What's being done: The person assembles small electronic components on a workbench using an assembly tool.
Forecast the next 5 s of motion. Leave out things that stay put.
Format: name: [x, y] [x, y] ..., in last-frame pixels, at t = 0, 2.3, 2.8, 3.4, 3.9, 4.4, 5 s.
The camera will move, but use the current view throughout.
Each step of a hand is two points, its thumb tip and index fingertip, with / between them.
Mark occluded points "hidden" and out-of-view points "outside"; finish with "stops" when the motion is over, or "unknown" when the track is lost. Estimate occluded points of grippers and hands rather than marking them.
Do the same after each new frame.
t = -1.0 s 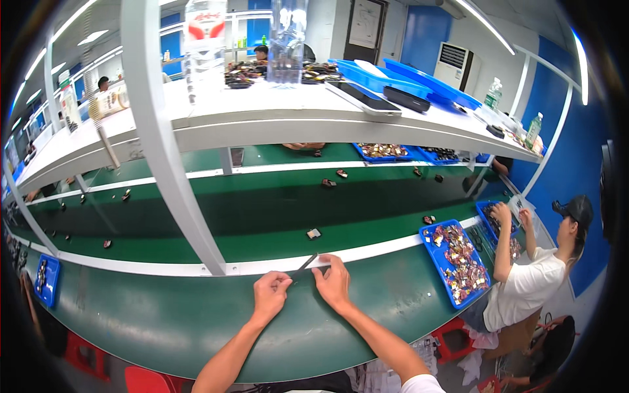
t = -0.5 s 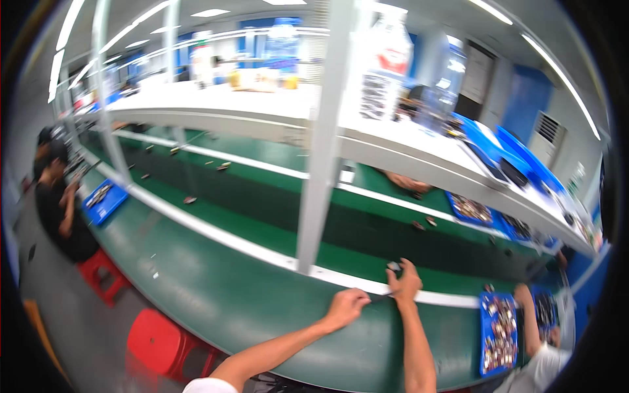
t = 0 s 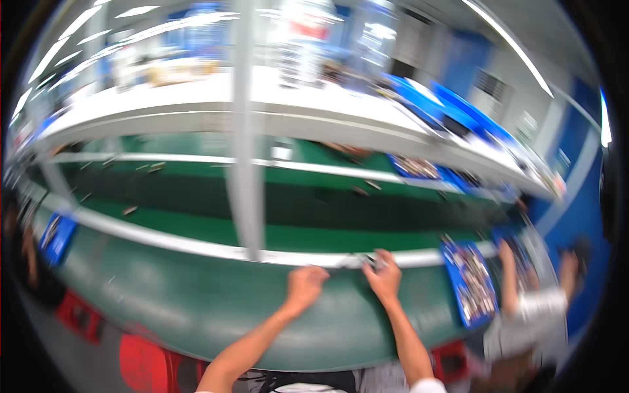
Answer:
left hand: [323, 274]/[324, 275] [237, 307]/[230, 308] [232, 294]/[227, 295] [241, 296]/[240, 297] [258, 291]/[258, 291] [273, 296]/[275, 295] [290, 312]/[294, 307]
right hand: [365, 263]/[378, 252] [331, 254]/[326, 270] [331, 256]/[328, 270] stops

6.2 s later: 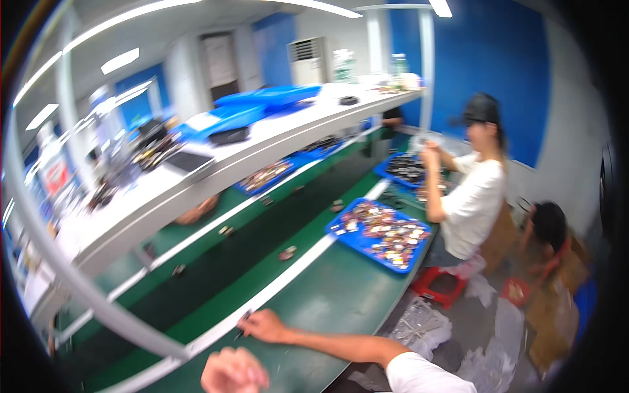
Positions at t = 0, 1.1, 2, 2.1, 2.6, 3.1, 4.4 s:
black tweezers: [243, 323] [257, 315] [255, 315] [260, 314] [256, 316] [271, 297] [385, 277]
left hand: [252, 385]/[246, 373] [255, 347]/[224, 338] [244, 346]/[224, 327] [254, 347]/[232, 325] [244, 346]/[226, 332] [207, 343]/[219, 348] [167, 366]/[166, 363]
right hand: [238, 322]/[246, 330] [252, 319]/[252, 320] [249, 319]/[253, 322] [252, 319]/[255, 321] [251, 319]/[255, 324] [267, 301]/[263, 307] [379, 278]/[385, 276]

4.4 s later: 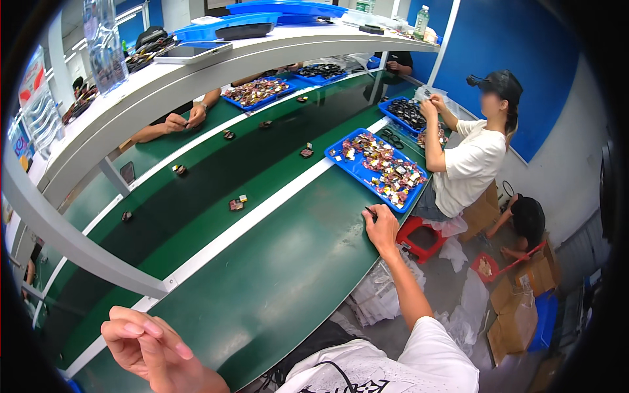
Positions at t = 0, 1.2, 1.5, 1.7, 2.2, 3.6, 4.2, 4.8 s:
black tweezers: [371, 212] [366, 218] [367, 219] [366, 219] [372, 219] [260, 228] [261, 245] [262, 248]
small black electronic module with battery: [237, 203] [223, 214] [220, 218] [218, 218] [226, 256] [237, 261] stops
left hand: [139, 334]/[138, 330] [214, 210]/[213, 211] [212, 215]/[209, 216] [209, 219]/[205, 218] [219, 256]/[220, 257] [233, 261]/[233, 260] [237, 264]/[236, 261] [237, 264]/[236, 262]
right hand: [366, 212]/[371, 211] [361, 217]/[364, 217] [362, 217]/[364, 218] [362, 217]/[365, 217] [364, 215]/[368, 218] [255, 237]/[257, 229] [253, 254]/[253, 248] [254, 257]/[255, 250]

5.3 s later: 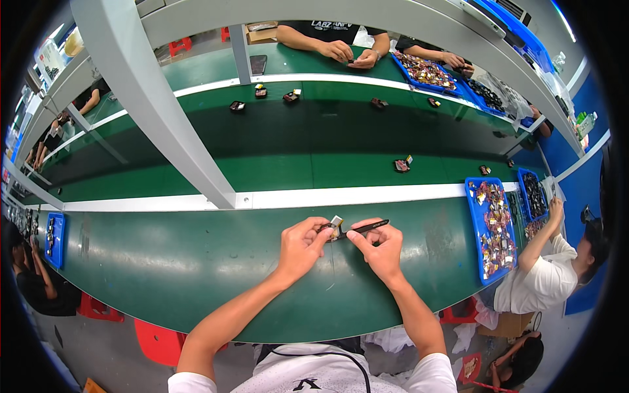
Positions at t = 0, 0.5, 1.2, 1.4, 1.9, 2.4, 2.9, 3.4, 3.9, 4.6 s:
black tweezers: [364, 229] [366, 228] [367, 229] [366, 231] [362, 238] [363, 243] [359, 241] [360, 246] [356, 247] [351, 246]
right hand: [350, 233]/[354, 228] [352, 233]/[354, 228] [352, 235]/[353, 229] [353, 237]/[355, 231] [349, 241]/[352, 236] [347, 243]/[350, 238] [346, 244]/[349, 238] [346, 246]/[350, 242] [345, 247]/[348, 244] [342, 243]/[344, 241]

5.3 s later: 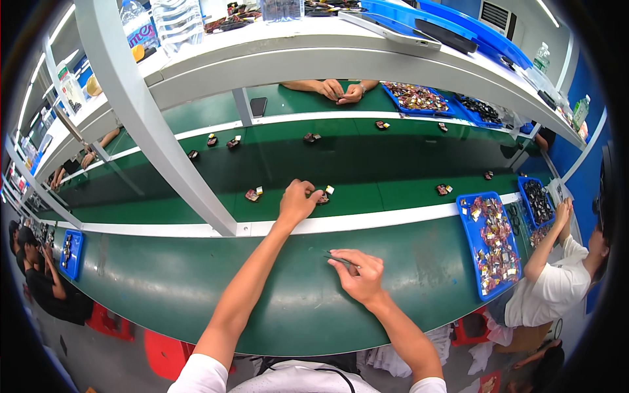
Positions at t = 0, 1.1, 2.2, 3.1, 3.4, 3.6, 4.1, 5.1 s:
black tweezers: [341, 259] [343, 258] [340, 262] [341, 259] [341, 258] [341, 258] [336, 271] [336, 270]
small black electronic module with battery: [322, 196] [295, 264] [304, 267] [310, 270] [312, 267] [314, 267] [315, 268] [319, 268]
left hand: [317, 192]/[312, 188] [305, 263]/[305, 259] [304, 265]/[304, 260] [307, 268]/[307, 262] [305, 266]/[307, 258] [302, 264]/[307, 256] stops
right hand: [334, 260]/[337, 255] [327, 265]/[333, 259] [325, 268]/[330, 262] [326, 266]/[330, 261] [329, 266]/[332, 259] [325, 268]/[329, 260] [321, 274]/[325, 270] [320, 273]/[324, 268]

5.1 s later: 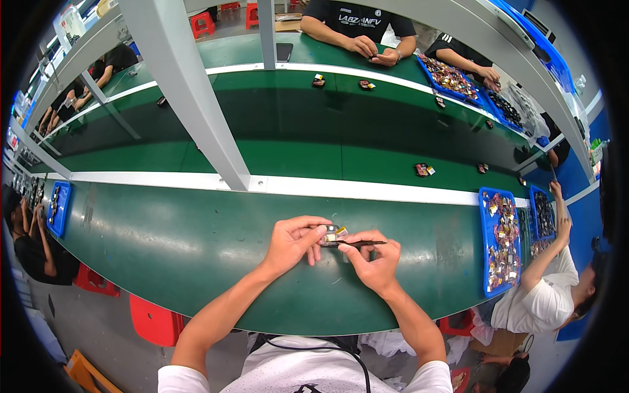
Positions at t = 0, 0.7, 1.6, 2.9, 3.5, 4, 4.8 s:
black tweezers: [362, 243] [347, 255] [351, 243] [373, 226] [368, 227] [370, 226] [373, 224]
small black electronic module with battery: [332, 235] [319, 234] [251, 137] stops
small black electronic module with battery: [424, 170] [424, 170] [411, 170] [351, 229] [352, 230] [355, 231] [360, 229]
left hand: [322, 229]/[329, 225] [321, 236]/[324, 226] [391, 161]/[384, 158] [329, 219]/[327, 215] [330, 220]/[333, 209] [332, 222]/[336, 211] [335, 224]/[337, 210]
right hand: [343, 244]/[349, 239] [335, 251]/[335, 250] [342, 239]/[348, 236] [356, 228]/[362, 224] [353, 228]/[359, 225] [356, 229]/[359, 223] [358, 228]/[362, 222]

